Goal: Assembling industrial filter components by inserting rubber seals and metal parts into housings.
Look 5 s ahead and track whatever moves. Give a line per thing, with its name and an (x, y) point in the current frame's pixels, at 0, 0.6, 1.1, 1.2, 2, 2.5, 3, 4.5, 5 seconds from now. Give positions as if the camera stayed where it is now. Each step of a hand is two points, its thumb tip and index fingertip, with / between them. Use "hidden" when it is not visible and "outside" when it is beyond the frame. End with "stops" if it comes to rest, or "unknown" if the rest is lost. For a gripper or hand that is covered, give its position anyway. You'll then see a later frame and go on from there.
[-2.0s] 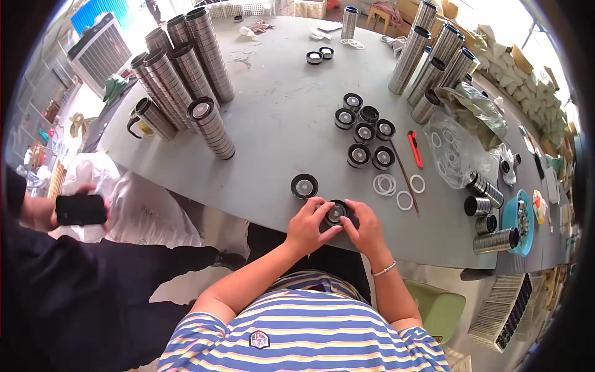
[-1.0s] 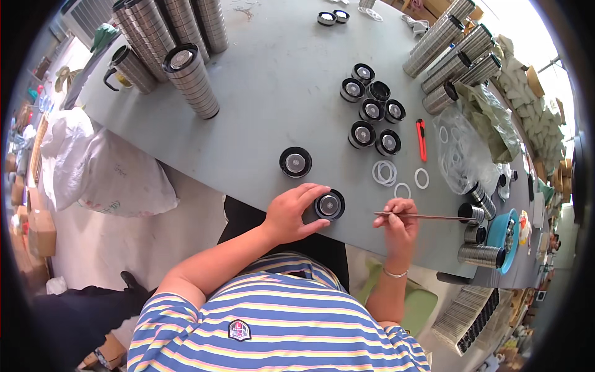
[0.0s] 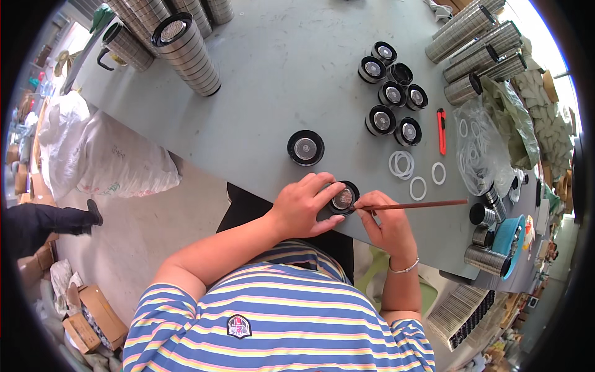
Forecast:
thin brown wooden stick: (411, 206) (407, 205) (399, 211) (410, 203) (424, 159) (411, 159) (435, 157) (419, 205) (350, 133)
black-rimmed filter housing: (343, 197) (342, 198) (334, 206) (322, 210) (247, 117) stops
black-rimmed filter housing: (305, 148) (305, 148) (305, 148) (305, 148) (305, 148) (305, 148) (305, 148) (305, 148) (337, 181)
white rubber seal ring: hidden hidden hidden hidden (378, 180) (373, 183) (374, 178) (367, 189) (339, 181)
left hand: (338, 217)/(343, 186) (342, 217)/(344, 168) (335, 225)/(340, 183) (323, 224)/(325, 184) (320, 178)/(325, 136) unknown
right hand: (362, 210)/(361, 205) (358, 191)/(360, 187) (358, 200)/(353, 200) (386, 195)/(378, 194) (393, 177)/(392, 176) (389, 180)/(387, 180) (392, 180)/(389, 179) (380, 198)/(385, 194) (351, 174)/(358, 176)

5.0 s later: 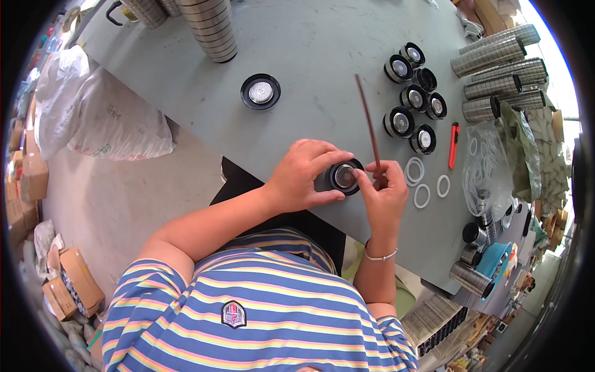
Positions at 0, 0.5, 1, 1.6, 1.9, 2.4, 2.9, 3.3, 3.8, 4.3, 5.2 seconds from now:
thin brown wooden stick: (370, 128) (424, 199) (409, 207) (414, 207) (412, 200) (401, 156) (416, 216) (416, 249) (413, 247) (368, 218) (413, 205)
black-rimmed filter housing: (346, 176) (348, 176) (348, 173) (347, 175) (344, 178) (261, 90) stops
black-rimmed filter housing: (399, 122) (399, 122) (399, 122) (399, 122) (399, 122) (400, 121) (348, 183) (360, 180) (360, 180) (349, 185) (348, 183)
white rubber seal ring: (422, 195) (422, 195) (422, 195) (422, 195) (422, 195) (422, 195) (421, 193) (377, 212) (369, 216) (347, 182) hidden
left hand: (338, 194)/(349, 156) (345, 195)/(351, 162) (342, 193)/(351, 161) (345, 195)/(351, 150) (336, 198)/(349, 155) (275, 113)/(256, 73) (341, 204)/(353, 162) (371, 211)/(373, 201) (354, 207)/(365, 200) (339, 178)/(332, 169) (343, 201)/(350, 171)
right hand: (360, 171)/(366, 174) (378, 176)/(379, 174) (344, 184)/(347, 184) (363, 184)/(366, 185) (392, 180)/(384, 169) (393, 128)/(415, 120) (414, 199)/(420, 203) (392, 210)/(410, 218) (383, 220)/(409, 230) (362, 181)/(371, 178) (355, 196)/(355, 197)

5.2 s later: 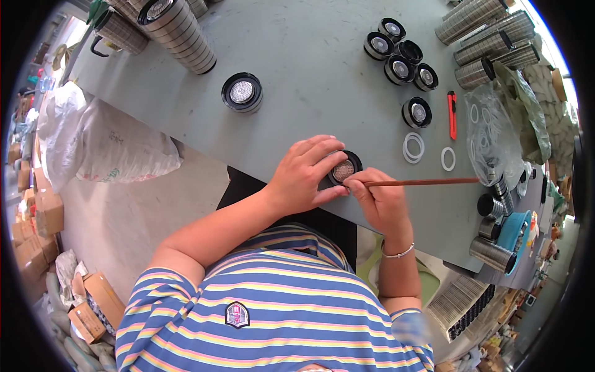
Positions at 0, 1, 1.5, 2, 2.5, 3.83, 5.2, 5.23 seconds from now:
thin brown wooden stick: (414, 182) (425, 151) (394, 173) (416, 184) (424, 220) (425, 187) (464, 158) (455, 140)
black-rimmed filter housing: (344, 169) (265, 99) (239, 89) (239, 89) (239, 89) (239, 89) hidden hidden
black-rimmed filter housing: (416, 113) (418, 114) (343, 140) (349, 161) hidden (349, 169) (241, 88) (239, 88)
white rubber seal ring: (414, 146) (414, 146) (414, 146) (411, 150) (371, 188) hidden hidden hidden
left hand: (343, 188)/(344, 157) (281, 117)/(247, 80) (249, 89)/(220, 64) (345, 184)/(356, 156) (367, 180)/(372, 171) (347, 187)/(346, 156) (252, 106)/(227, 67) (253, 106)/(228, 68)
right hand: (352, 181)/(352, 182) (414, 118)/(434, 116) (371, 152)/(387, 143) (408, 162)/(415, 161) (391, 183)/(413, 183) (368, 163)/(372, 165) (453, 122)/(441, 120) (447, 112)/(440, 111)

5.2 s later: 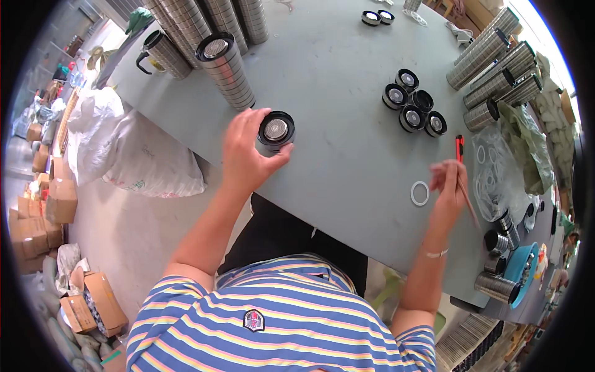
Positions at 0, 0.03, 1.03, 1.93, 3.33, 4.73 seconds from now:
thin brown wooden stick: (465, 195) (458, 180) (430, 235) (415, 259) (417, 232) (450, 225)
black-rimmed filter housing: (412, 117) (412, 117) (358, 200) (364, 206) (362, 210) (274, 119)
white rubber seal ring: (420, 193) (420, 193) (419, 192) (371, 231) hidden hidden
left hand: (284, 145)/(266, 109) (285, 145)/(267, 110) (361, 219)/(367, 183) (367, 224)/(370, 221) (360, 229)/(362, 199) (291, 133)/(263, 101)
right hand: (455, 163)/(446, 162) (451, 154)/(445, 154) (416, 203)/(427, 204) (389, 227)/(408, 231) (361, 221)/(361, 220) (444, 204)/(446, 206)

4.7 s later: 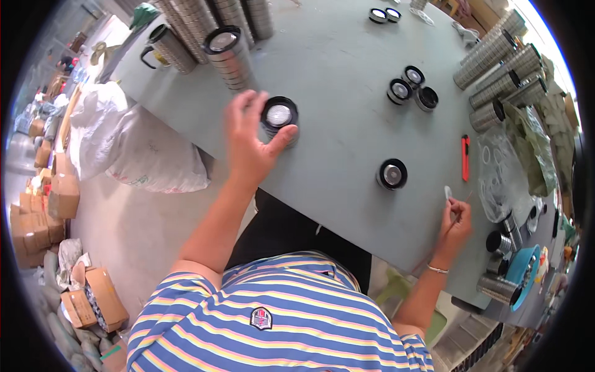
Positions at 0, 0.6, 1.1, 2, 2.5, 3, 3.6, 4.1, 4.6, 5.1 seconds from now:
thin brown wooden stick: (454, 223) (435, 246) (437, 247) (437, 264) (438, 232) (423, 210) (431, 197) (438, 183) (450, 203) (410, 91)
black-rimmed filter housing: (391, 174) (383, 186) (382, 187) (380, 190) (380, 190) (374, 193) (376, 194) (375, 193) (282, 117) (270, 109)
white rubber seal ring: (448, 194) (425, 199) (419, 193) (399, 219) (408, 191) (374, 193) hidden hidden hidden hidden
white rubber seal ring: hidden (424, 199) (409, 186) (364, 186) (338, 156) (354, 168) (364, 177) (359, 176) (240, 114) (251, 175)
left hand: (296, 129)/(267, 97) (381, 204)/(393, 172) (401, 185)/(402, 183) (384, 212)/(396, 208) (367, 174)/(368, 172) (369, 203)/(371, 180) (372, 213)/(374, 184) (372, 213)/(374, 172) (304, 144)/(272, 99) (303, 187)/(286, 154)
right hand: (447, 202)/(450, 204) (435, 206)/(444, 214) (425, 203)/(437, 212) (416, 225)/(438, 230) (413, 207)/(429, 220) (404, 196)/(400, 185) (384, 200)/(380, 203) (394, 182)/(395, 186) (442, 190)/(427, 189) (399, 79)/(421, 73)

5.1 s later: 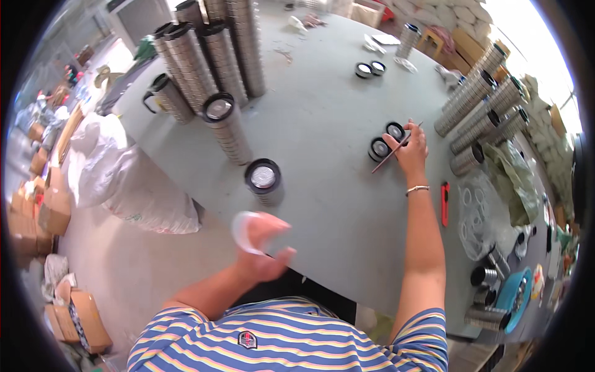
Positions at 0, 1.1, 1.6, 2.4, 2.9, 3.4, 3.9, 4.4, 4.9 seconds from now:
thin brown wooden stick: (396, 149) (414, 256) (412, 255) (437, 218) (444, 206) (428, 213) (426, 209) (417, 209) (431, 208)
black-rimmed filter housing: (380, 149) (353, 238) stops
black-rimmed filter housing: (394, 132) (358, 206) stops
empty black filter housing: hidden (383, 246) (397, 247) stops
white rubber seal ring: (247, 232) (343, 226) (349, 262) (322, 239) (343, 249) (357, 248) (360, 247) (396, 282) hidden
left hand: (293, 245)/(278, 217) (354, 250)/(352, 231) (348, 269)/(349, 279) (337, 246)/(339, 246) (349, 258)/(351, 256) (355, 260)/(357, 256) (354, 256)/(356, 255) (394, 305)/(389, 306) unknown
right hand: (386, 139)/(407, 131) (394, 231)/(390, 227) (400, 229)/(402, 228) (423, 239)/(423, 250) (420, 225)/(420, 231) (421, 238)/(425, 239) (423, 234)/(426, 236) (414, 235)/(419, 235) (424, 237)/(426, 234)

